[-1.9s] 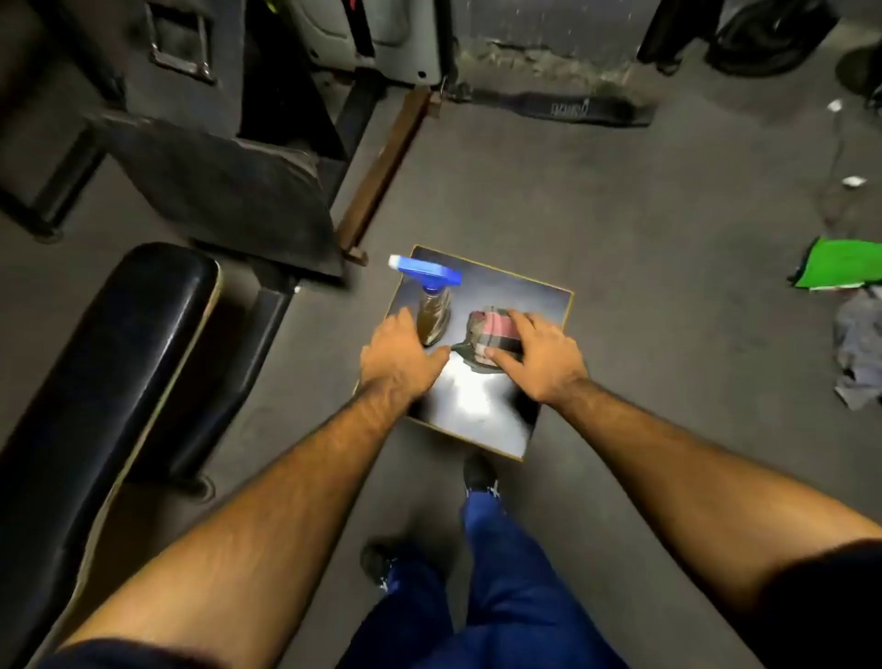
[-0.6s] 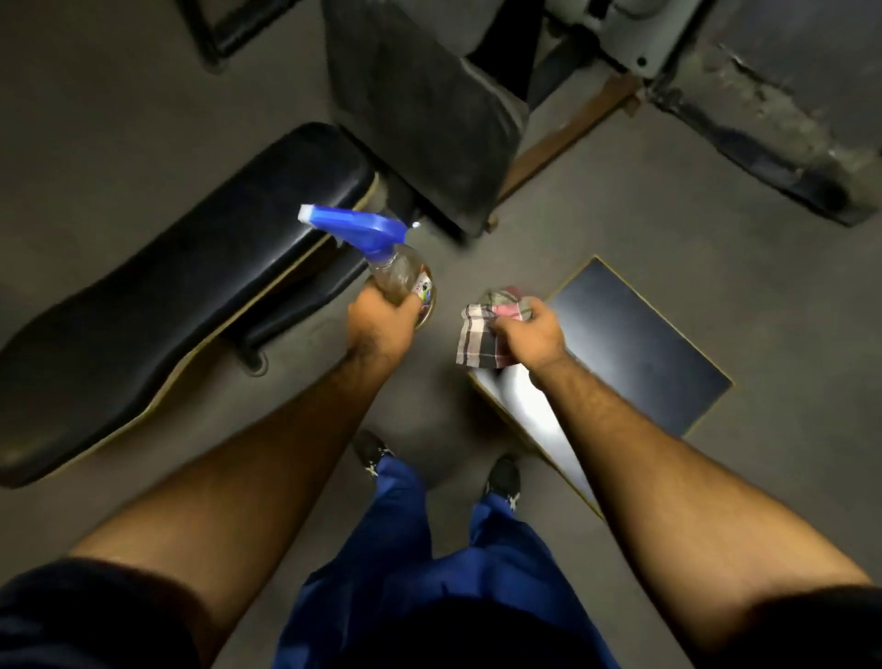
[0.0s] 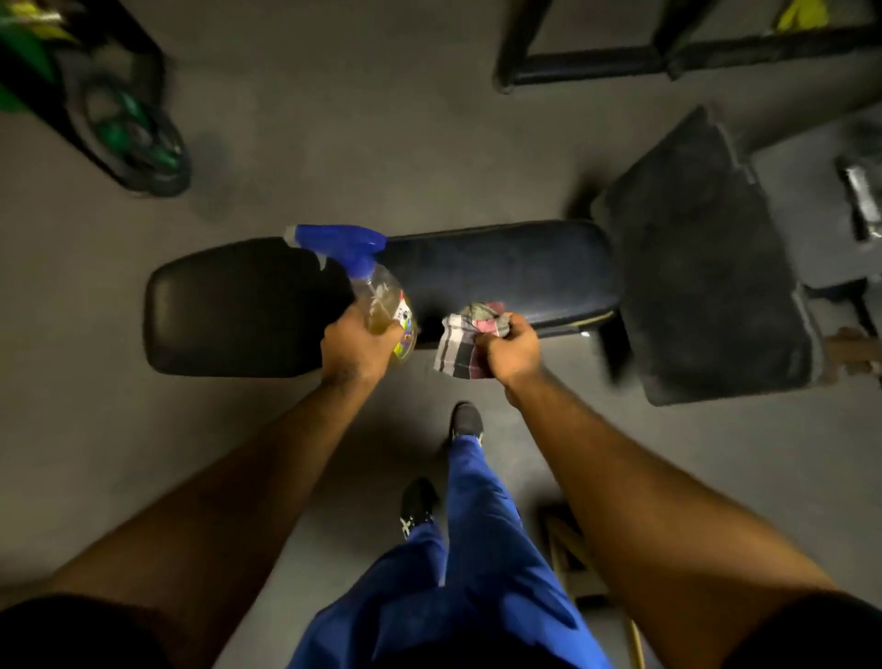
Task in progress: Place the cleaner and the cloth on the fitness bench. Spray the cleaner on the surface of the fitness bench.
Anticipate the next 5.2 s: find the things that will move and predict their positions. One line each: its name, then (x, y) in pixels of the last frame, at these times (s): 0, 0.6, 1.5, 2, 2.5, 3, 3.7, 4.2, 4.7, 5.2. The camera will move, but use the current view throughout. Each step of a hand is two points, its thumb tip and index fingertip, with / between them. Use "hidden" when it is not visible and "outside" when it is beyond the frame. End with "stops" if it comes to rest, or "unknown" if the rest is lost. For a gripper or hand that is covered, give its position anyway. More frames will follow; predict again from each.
spray bottle with blue trigger: (376, 294) (372, 249) (373, 242) (326, 248) (240, 301) (230, 304) (310, 311) (378, 325) (391, 381) (326, 407)
plaid cloth: (469, 342) (418, 269) stops
left hand: (401, 324)/(380, 312) (380, 249)/(366, 248) (364, 272)/(340, 259) (271, 274)/(245, 262) (216, 301)/(183, 294) (218, 305)/(185, 297) (276, 308)/(254, 292) (327, 310)/(308, 291) (327, 311)/(308, 292) (250, 324)/(228, 307)
right hand: (479, 333)/(482, 317) (422, 260)/(421, 263) (365, 231)/(363, 213) (274, 227)/(279, 224) (178, 272)/(185, 271) (178, 275)/(183, 275) (261, 273)/(269, 270) (351, 272)/(364, 275) (355, 325)/(370, 324) (288, 349)/(304, 347)

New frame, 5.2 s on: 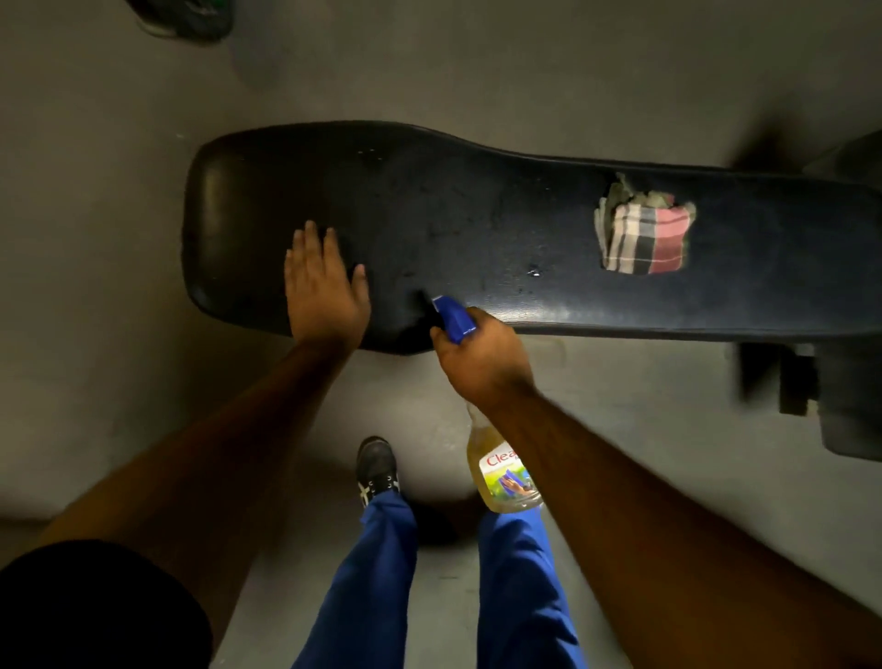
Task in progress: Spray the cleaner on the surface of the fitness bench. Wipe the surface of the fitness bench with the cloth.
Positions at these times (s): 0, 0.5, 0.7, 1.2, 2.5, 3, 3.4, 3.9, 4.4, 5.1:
spray bottle with blue trigger: (491, 436) (464, 349) (446, 344) (353, 322) (395, 386) (730, 300) (846, 227) (840, 231) (853, 230) (853, 230)
plaid cloth: (645, 233) (645, 233) (645, 233) (645, 233) (645, 233) (645, 233) (645, 233) (645, 233) (645, 233) (631, 200)
left hand: (358, 265)/(324, 231) (309, 245)/(268, 209) (307, 245)/(269, 210) (249, 272)/(212, 241) (314, 331)/(286, 287) (700, 342)/(697, 302) (879, 247)/(858, 218) (872, 241)/(851, 209) (775, 275)/(749, 249) (575, 245)/(563, 206)
right hand: (433, 326)/(449, 322) (398, 227)/(421, 238) (364, 224)/(389, 236) (235, 226)/(253, 218) (301, 303)/(310, 298) (800, 229)/(806, 195) outside outside (845, 258)/(843, 283) (601, 230)/(608, 189)

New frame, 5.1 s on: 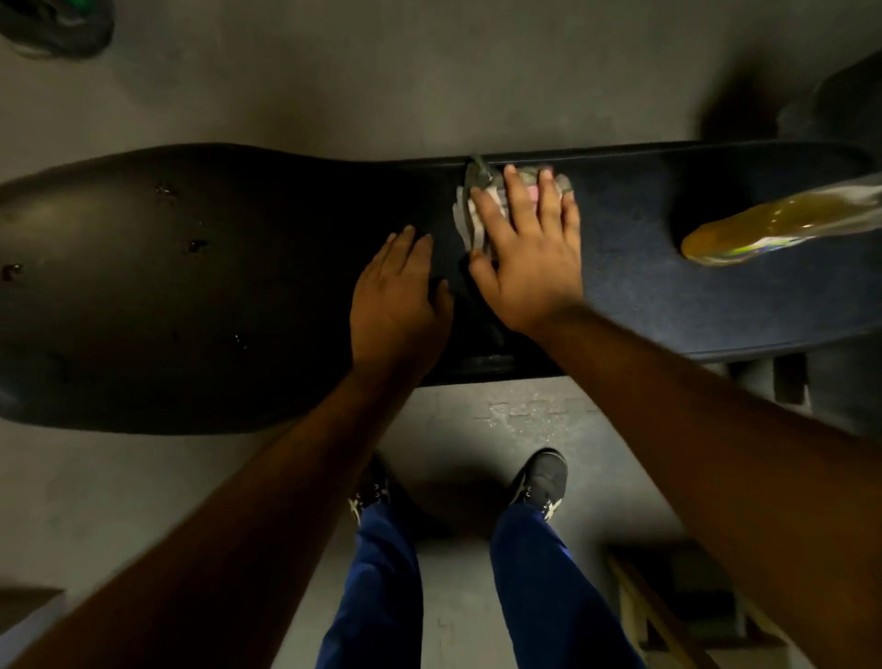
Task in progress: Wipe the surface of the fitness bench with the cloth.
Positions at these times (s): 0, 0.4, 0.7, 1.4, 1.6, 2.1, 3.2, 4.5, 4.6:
plaid cloth: (513, 207) (457, 208) (438, 221) (513, 224) (432, 307) (425, 313) (372, 181) (350, 292) (250, 340)
left hand: (440, 277)/(420, 227) (354, 259)/(328, 215) (351, 259)/(326, 217) (348, 258)/(324, 215) (341, 257)/(324, 218) (330, 256)/(328, 222) (257, 270)/(242, 224) (148, 290)/(130, 239) (147, 290)/(130, 240)
right hand: (475, 252)/(484, 195) (429, 233)/(440, 195) (423, 255)/(418, 203) (474, 245)/(506, 205) (413, 348)/(410, 299) (389, 330)/(407, 282) (337, 187)/(351, 155) (301, 316)/(331, 270) (218, 376)/(226, 320)

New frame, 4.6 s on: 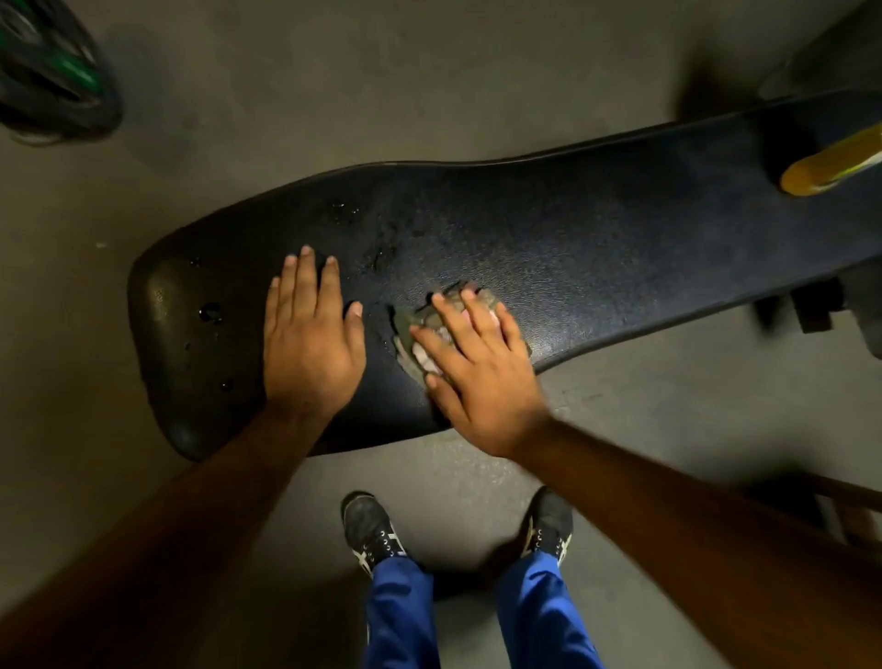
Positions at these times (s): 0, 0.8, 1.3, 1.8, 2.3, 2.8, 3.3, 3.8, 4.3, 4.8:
plaid cloth: (446, 334) (378, 187) (473, 204) (402, 355) (401, 324) (358, 216) (251, 223) (294, 330) (299, 370) (253, 258)
left hand: (350, 302)/(321, 259) (348, 306)/(316, 264) (344, 306)/(318, 262) (303, 321)/(291, 280) (254, 348)/(220, 309) (227, 349)/(195, 304) (230, 356)/(191, 315) (223, 352)/(192, 314) (198, 396)/(164, 352) (189, 391)/(155, 358)
right hand: (436, 369)/(425, 318) (355, 203)/(361, 174) (445, 220)/(458, 183) (398, 396)/(378, 348) (369, 351)/(382, 298) (334, 244)/(341, 198) (230, 234)/(224, 203) (292, 359)/(270, 317) (273, 405)/(272, 347) (231, 292)/(228, 248)

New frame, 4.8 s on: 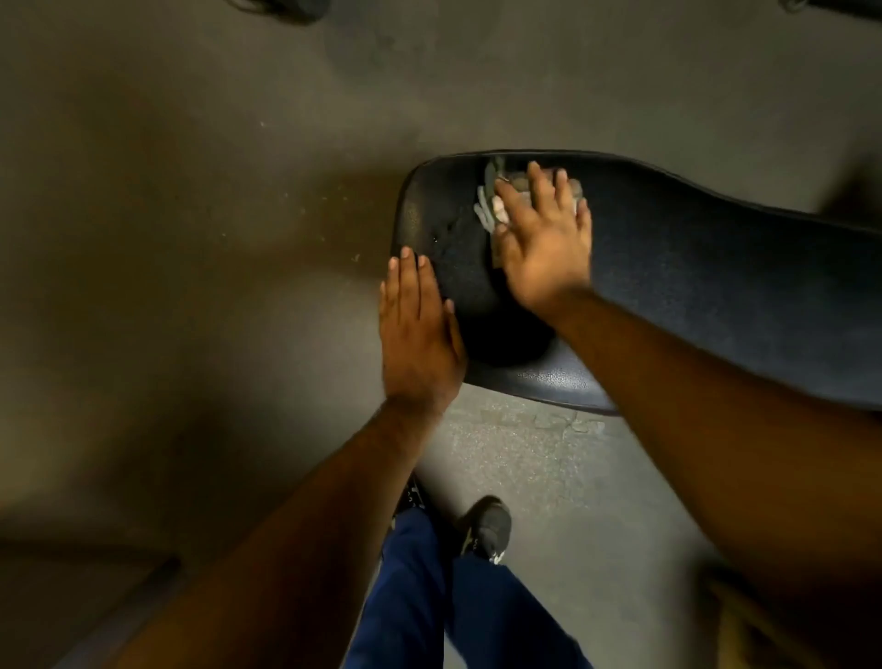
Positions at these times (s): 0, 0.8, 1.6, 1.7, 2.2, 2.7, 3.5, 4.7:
plaid cloth: (528, 207) (441, 175) (484, 279) (465, 325) (525, 220) (557, 167) (531, 323) (602, 205)
left hand: (444, 300)/(416, 260) (439, 308)/(415, 267) (404, 349)/(378, 312) (409, 338)/(387, 300) (457, 297)/(434, 255) (476, 301)/(443, 255) (474, 302)/(462, 251) (535, 267)/(520, 224)
right hand: (500, 229)/(501, 189) (425, 198)/(412, 176) (456, 312)/(458, 261) (440, 364)/(432, 317) (494, 246)/(496, 201) (532, 176)/(534, 145) (515, 356)/(502, 306) (599, 215)/(587, 180)

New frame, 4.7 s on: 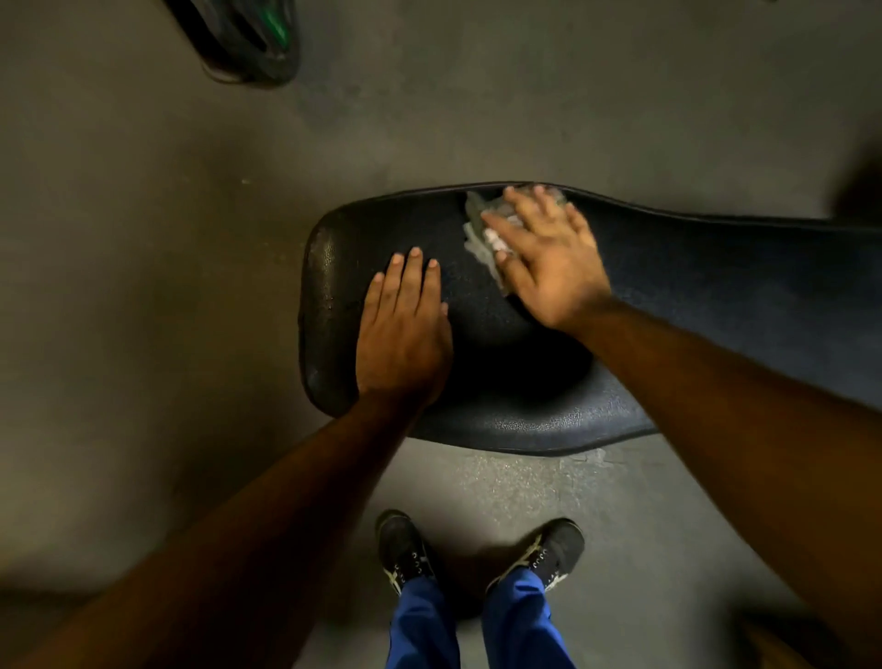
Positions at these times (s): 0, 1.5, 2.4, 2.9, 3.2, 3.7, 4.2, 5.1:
plaid cloth: (510, 234) (652, 378) (666, 268) (734, 269) (755, 315) (859, 349) (817, 284) (862, 324)
left hand: (441, 306)/(425, 263) (586, 317)/(575, 274) (597, 321)/(575, 280) (642, 340)/(617, 294) (673, 345)/(644, 300) (731, 329)/(719, 283) (738, 319)/(714, 275) (741, 319)/(714, 277)
right hand: (504, 246)/(495, 210) (624, 402)/(617, 352) (658, 296)/(635, 254) (695, 292)/(698, 245) (711, 344)/(713, 296) (820, 361)/(818, 320) (776, 313)/(754, 271) (812, 355)/(804, 301)

